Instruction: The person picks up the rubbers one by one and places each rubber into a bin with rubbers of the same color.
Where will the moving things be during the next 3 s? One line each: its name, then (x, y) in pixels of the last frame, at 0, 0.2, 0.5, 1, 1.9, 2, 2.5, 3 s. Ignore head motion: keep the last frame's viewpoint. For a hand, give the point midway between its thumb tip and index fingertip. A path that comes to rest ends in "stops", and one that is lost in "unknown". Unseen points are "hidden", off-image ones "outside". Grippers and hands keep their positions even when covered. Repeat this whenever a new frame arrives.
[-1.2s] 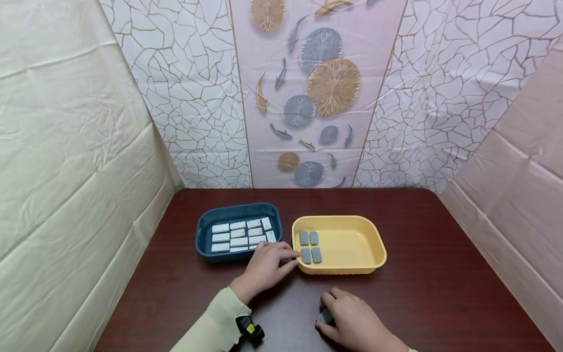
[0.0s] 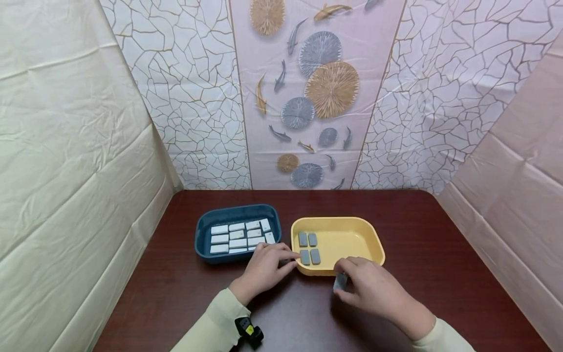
gray rubber: (340, 281) (340, 274) (340, 261) (335, 242) (325, 237) stops
right hand: (341, 281) (342, 272) (341, 261) (337, 243) (327, 238) stops

